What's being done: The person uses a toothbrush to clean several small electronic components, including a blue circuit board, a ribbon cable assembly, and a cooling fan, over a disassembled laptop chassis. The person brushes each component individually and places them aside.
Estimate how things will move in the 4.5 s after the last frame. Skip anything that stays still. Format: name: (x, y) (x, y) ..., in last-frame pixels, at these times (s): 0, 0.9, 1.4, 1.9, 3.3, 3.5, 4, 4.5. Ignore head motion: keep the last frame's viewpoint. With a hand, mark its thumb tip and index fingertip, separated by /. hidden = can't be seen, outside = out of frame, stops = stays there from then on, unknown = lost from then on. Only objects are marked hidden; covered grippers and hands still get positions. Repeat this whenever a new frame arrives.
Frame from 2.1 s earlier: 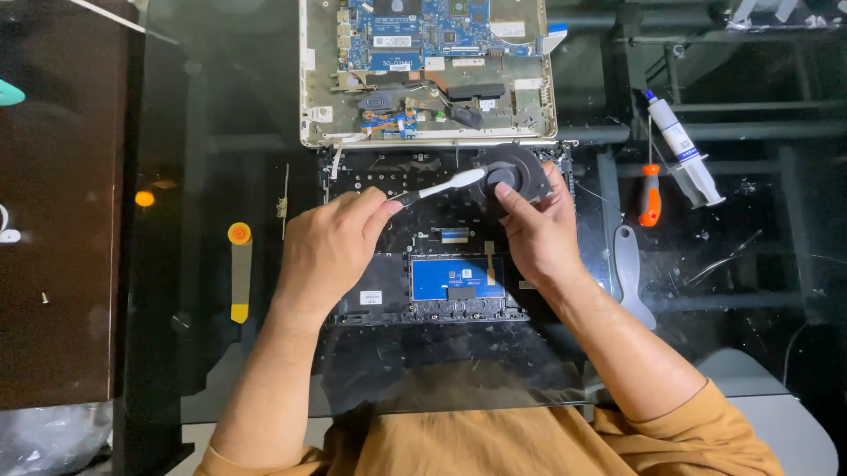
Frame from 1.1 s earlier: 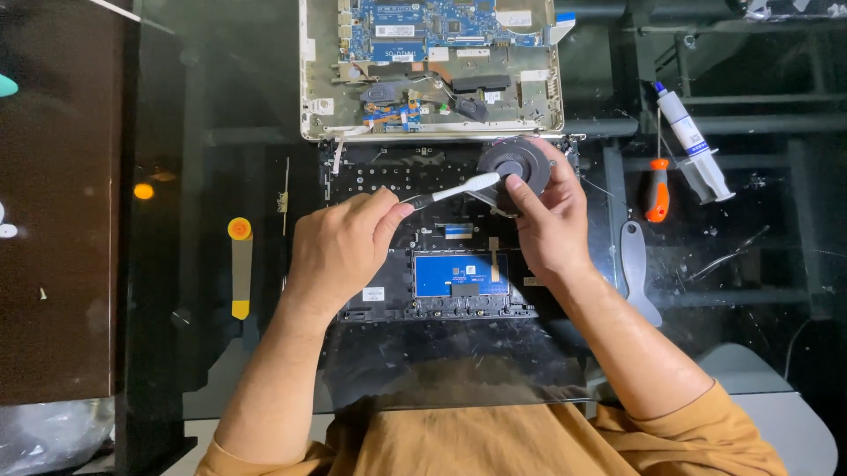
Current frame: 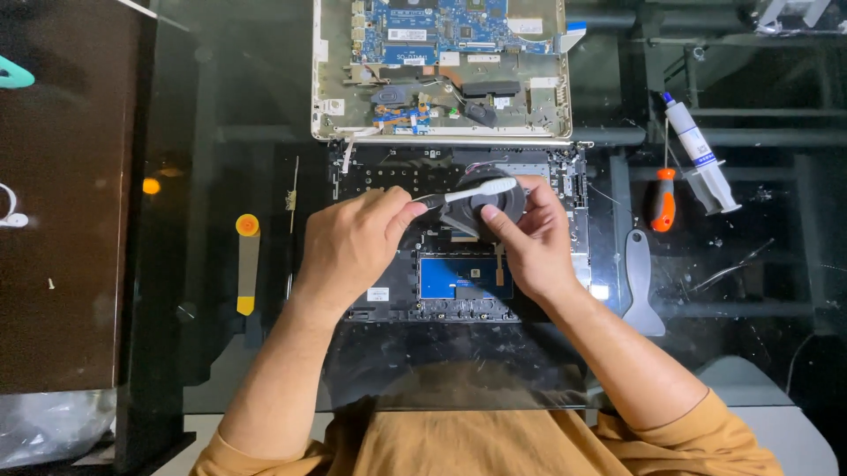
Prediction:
white and black toothbrush: (450, 197) (454, 201) (458, 192) (436, 185) (458, 193) stops
laptop cooling fan: (484, 202) (529, 182) (489, 198) (516, 184) (512, 189) (534, 177) (510, 191) (529, 179)
left hand: (421, 207)/(407, 212) (426, 211)/(413, 221) (429, 207)/(418, 212) (406, 204)/(399, 219) (434, 219)/(430, 232) (432, 223)/(428, 234) (430, 220)/(426, 229) (434, 221)/(429, 227)
right hand: (488, 207)/(498, 185) (531, 175)/(543, 162) (498, 195)/(508, 182) (524, 181)/(535, 165) (524, 184)/(537, 172) (549, 175)/(561, 164) (521, 187)/(539, 179) (543, 174)/(558, 166)

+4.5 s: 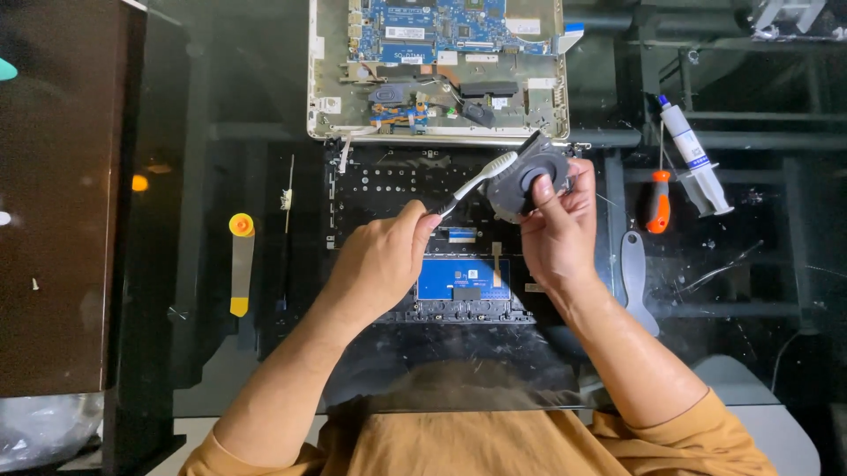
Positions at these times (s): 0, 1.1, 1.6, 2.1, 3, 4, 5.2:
laptop cooling fan: (529, 180) (531, 181) (511, 192) (529, 180) (541, 166) (551, 163) (508, 193)
left hand: (434, 221)/(429, 227) (440, 226)/(434, 226) (433, 222)/(429, 222) (436, 225)/(429, 225) (431, 226)/(424, 229) (432, 228)/(426, 231) (419, 210)/(407, 215)
right hand: (544, 175)/(559, 168) (545, 179)/(562, 176) (524, 190)/(539, 184) (542, 182)/(558, 175) (554, 168)/(573, 163) (565, 167)/(583, 163) (517, 187)/(530, 170)

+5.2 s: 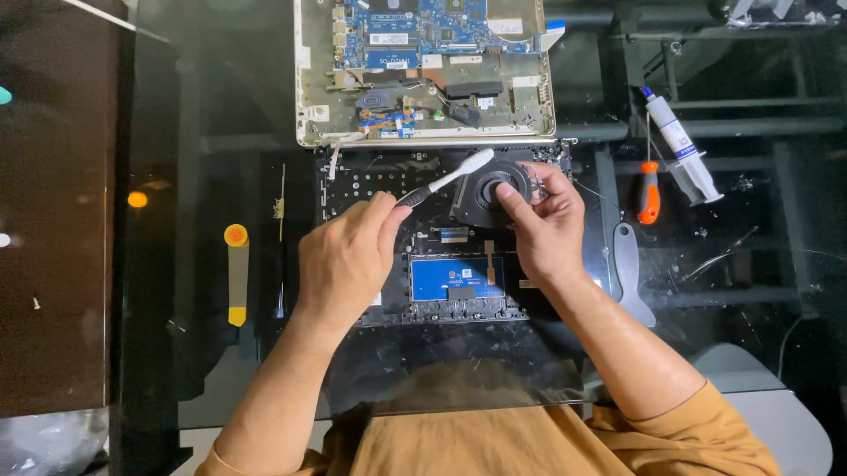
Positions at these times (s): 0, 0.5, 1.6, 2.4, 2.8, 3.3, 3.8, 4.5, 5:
white and black toothbrush: (433, 188) (428, 183) (418, 214) (381, 169) (345, 158) (417, 199) (412, 201) stops
laptop cooling fan: (494, 192) (496, 190) (503, 209) (495, 201) (440, 215) (484, 185) (487, 183) (484, 185) (477, 191)
left hand: (404, 212)/(393, 218) (405, 210)/(389, 213) (382, 214)/(373, 233) (349, 191)/(353, 213) (412, 218)/(391, 227) (394, 217)/(384, 222) (389, 212)/(379, 210) stops
right hand: (502, 185)/(514, 168) (503, 186)/(515, 171) (498, 197)/(500, 177) (506, 225)/(499, 210) (502, 214)/(495, 169) (500, 202)/(504, 188) (505, 200)/(508, 192) (495, 202)/(500, 195) (483, 201)/(489, 193)

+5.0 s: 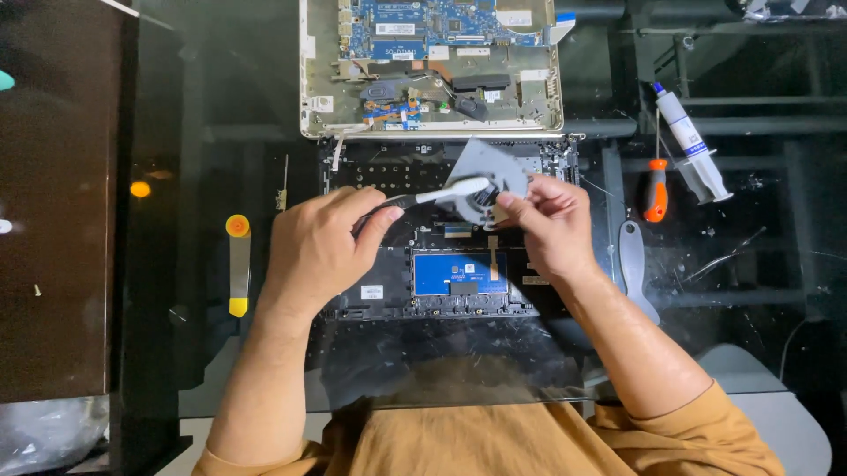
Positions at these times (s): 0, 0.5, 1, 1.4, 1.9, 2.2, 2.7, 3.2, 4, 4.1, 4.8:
white and black toothbrush: (421, 198) (388, 161) (377, 149) (425, 197) (430, 203) (426, 205) (408, 201) (410, 205) (415, 218) (413, 217) (404, 212)
laptop cooling fan: (486, 185) (488, 204) (468, 211) (488, 196) (477, 207) (477, 209) (497, 196) (480, 208) (467, 230) (473, 226) (480, 219)
left hand: (395, 209)/(387, 207) (378, 199)/(366, 201) (439, 213)/(407, 213) (404, 206)/(388, 216) (408, 211)/(394, 222) (405, 213)/(388, 226) (387, 207)/(369, 217) (385, 209)/(370, 211) (391, 221)/(379, 231) (388, 220)/(377, 228) (378, 215)/(364, 219)
right hand: (491, 196)/(497, 188) (504, 198)/(499, 181) (471, 219)/(486, 189) (483, 199)/(501, 181) (482, 217)/(498, 202) (482, 220)/(499, 207) (500, 194)/(495, 183) (478, 213)/(487, 190) (476, 236)/(476, 219) (482, 231)/(482, 215) (486, 226)/(487, 206)

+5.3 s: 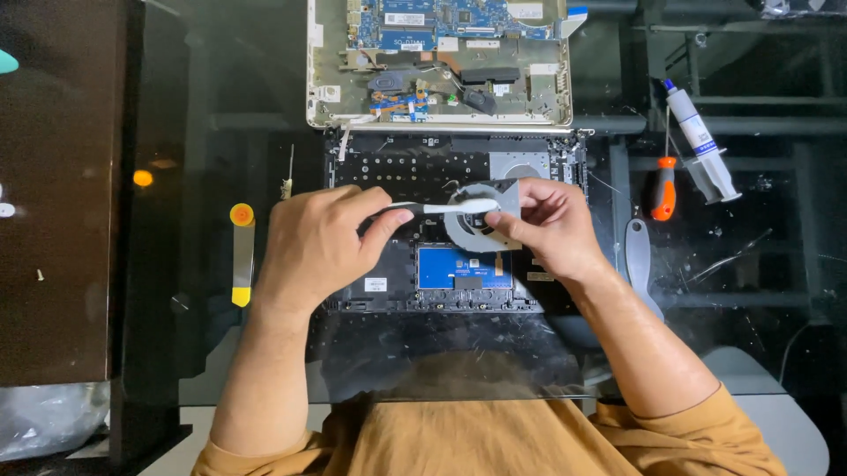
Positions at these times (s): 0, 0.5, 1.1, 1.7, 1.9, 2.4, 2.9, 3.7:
white and black toothbrush: (427, 208) (398, 180) (440, 210) (433, 215) (423, 206) (440, 190) (441, 185) (455, 183)
laptop cooling fan: (480, 217) (511, 181) (493, 186) (481, 199) (495, 193) (498, 173) (490, 185) (503, 175)
left hand: (404, 212)/(388, 216) (375, 191)/(360, 196) (420, 212)/(399, 211) (416, 213)/(398, 211) (400, 205)/(384, 205) (418, 203)/(406, 205) (420, 200)/(407, 199) (436, 198)/(411, 200)
right hand: (487, 223)/(490, 208) (520, 179)/(544, 148) (511, 183)/(513, 182) (498, 193)/(501, 193) (509, 185)/(512, 186) (513, 180)/(516, 171) (503, 191)/(511, 183) (514, 187)/(531, 184)

